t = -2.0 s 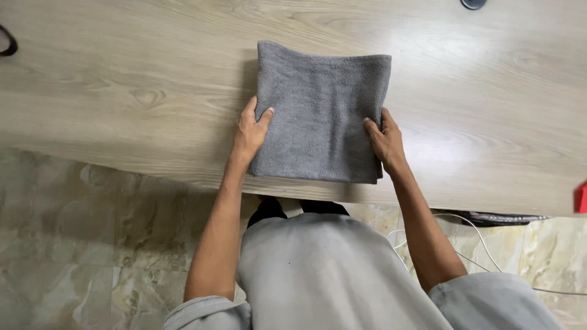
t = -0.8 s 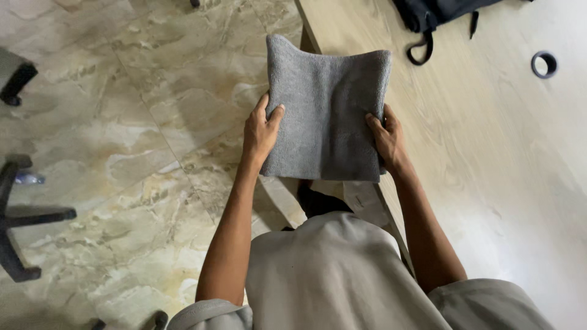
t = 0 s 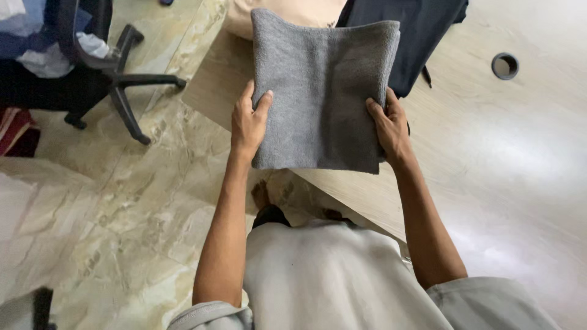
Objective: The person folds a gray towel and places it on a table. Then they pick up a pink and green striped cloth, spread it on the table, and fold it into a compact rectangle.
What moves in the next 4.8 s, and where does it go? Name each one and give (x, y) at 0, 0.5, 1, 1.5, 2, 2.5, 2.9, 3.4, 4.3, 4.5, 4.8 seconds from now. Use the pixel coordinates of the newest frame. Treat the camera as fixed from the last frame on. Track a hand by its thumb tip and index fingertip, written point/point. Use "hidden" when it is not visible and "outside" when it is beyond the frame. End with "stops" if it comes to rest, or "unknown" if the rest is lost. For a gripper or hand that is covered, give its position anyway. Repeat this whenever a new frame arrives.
gray folded towel: (321, 95) (307, 11) outside outside outside outside outside outside hidden hidden hidden
left hand: (269, 90)/(254, 79) outside outside outside outside outside outside outside outside outside outside
right hand: (370, 99)/(369, 86) (357, 21)/(365, 11) (358, 5)/outside outside outside outside (337, 38)/(353, 30) (356, 97)/(360, 89) outside outside outside

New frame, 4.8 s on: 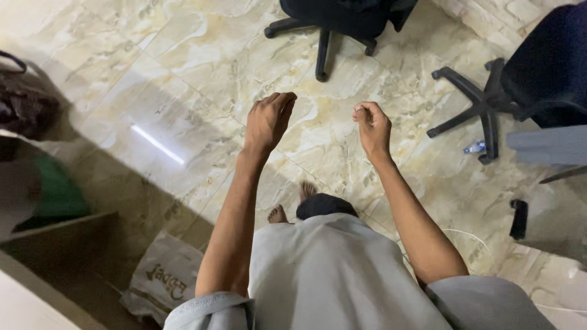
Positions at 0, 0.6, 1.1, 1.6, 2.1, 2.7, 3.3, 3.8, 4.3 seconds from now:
pink and green striped cloth: hidden outside outside outside outside outside outside outside (50, 98)
left hand: (292, 104)/(292, 100) outside outside outside outside outside outside outside (23, 156)/(23, 174)
right hand: (358, 111)/(356, 111) outside outside outside outside outside outside outside (10, 38)/(21, 52)

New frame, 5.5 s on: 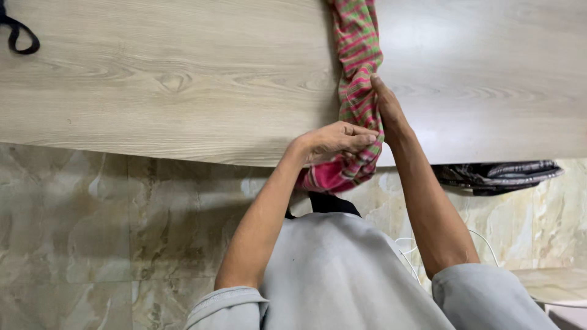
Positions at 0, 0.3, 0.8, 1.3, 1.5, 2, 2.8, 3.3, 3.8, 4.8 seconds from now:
pink and green striped cloth: (360, 92) (361, 38) (368, 8) outside outside (329, 25) (363, 86) (380, 82) (325, 45) (329, 34)
left hand: (370, 141)/(375, 134) (324, 41)/(325, 45) outside outside (265, 28)/(244, 20) (281, 42)/(286, 34) (351, 31)/(349, 19) outside (219, 28)/(214, 50) (264, 30)/(266, 23)
right hand: (373, 79)/(359, 80) (365, 62)/(354, 49) (362, 69)/(363, 54) outside (348, 40)/outside (392, 77)/(385, 66) (382, 79)/(389, 82) (411, 85)/(424, 73) (395, 52)/(402, 39) (376, 38)/(390, 5)

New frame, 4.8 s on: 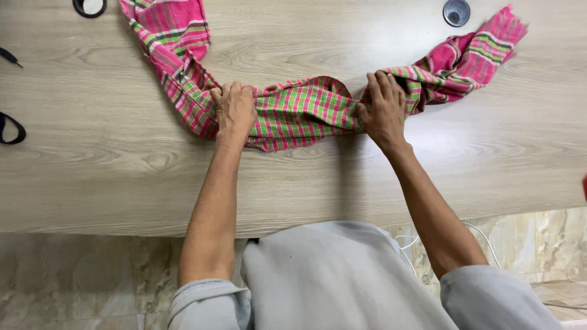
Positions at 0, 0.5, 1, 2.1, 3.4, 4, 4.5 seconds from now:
pink and green striped cloth: (310, 112) (305, 113) (324, 26) (266, 88) (255, 35) (250, 60) (254, 65)
left hand: (247, 99)/(249, 92) (259, 99)/(259, 92) outside outside/(26, 74) (13, 65)/(30, 58) (204, 171)/(202, 156) (165, 223)/(150, 210)
right hand: (360, 106)/(372, 76) (347, 104)/(349, 101) outside (474, 83)/(468, 72) (549, 80)/(544, 78) (339, 87)/(333, 89) (336, 43)/(308, 47)

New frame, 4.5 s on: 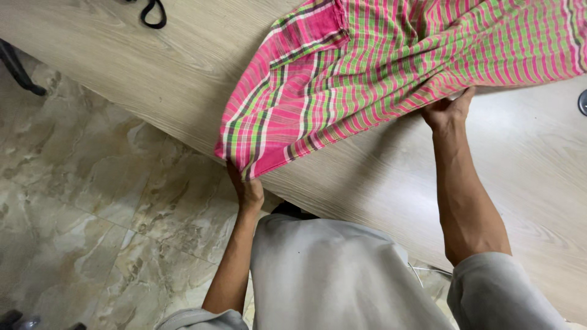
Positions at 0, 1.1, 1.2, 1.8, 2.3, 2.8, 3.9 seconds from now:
pink and green striped cloth: (404, 60) (381, 101) (371, 103) (368, 113) (388, 144) (410, 158) (410, 148)
left hand: (251, 159)/(238, 141) (172, 56)/(171, 46) (153, 60)/(154, 49) (372, 158)/(382, 130) (352, 193)/(366, 161) (391, 177)/(393, 162) (387, 101)/(396, 86)
right hand: (476, 77)/(443, 68) (481, 165)/(467, 169) (458, 159)/(462, 164) (501, 232)/(495, 238) (548, 231)/(539, 220) (578, 273)/(567, 260) (494, 149)/(492, 139)

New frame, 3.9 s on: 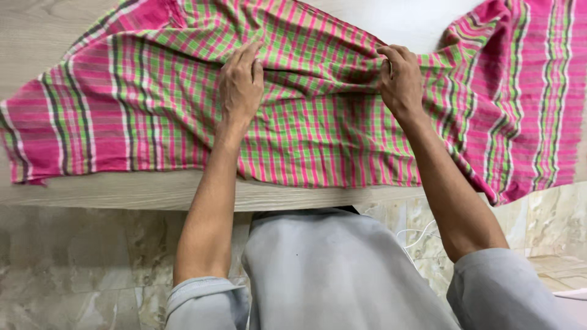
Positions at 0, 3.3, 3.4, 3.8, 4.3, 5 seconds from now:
pink and green striped cloth: (303, 101) (304, 102) (300, 90) (312, 75) stops
right hand: (385, 62)/(379, 52) (409, 16)/(426, 2) (408, 21)/(426, 2) (356, 114)/(381, 92) (370, 122)/(389, 98) (540, 206)/(539, 197)

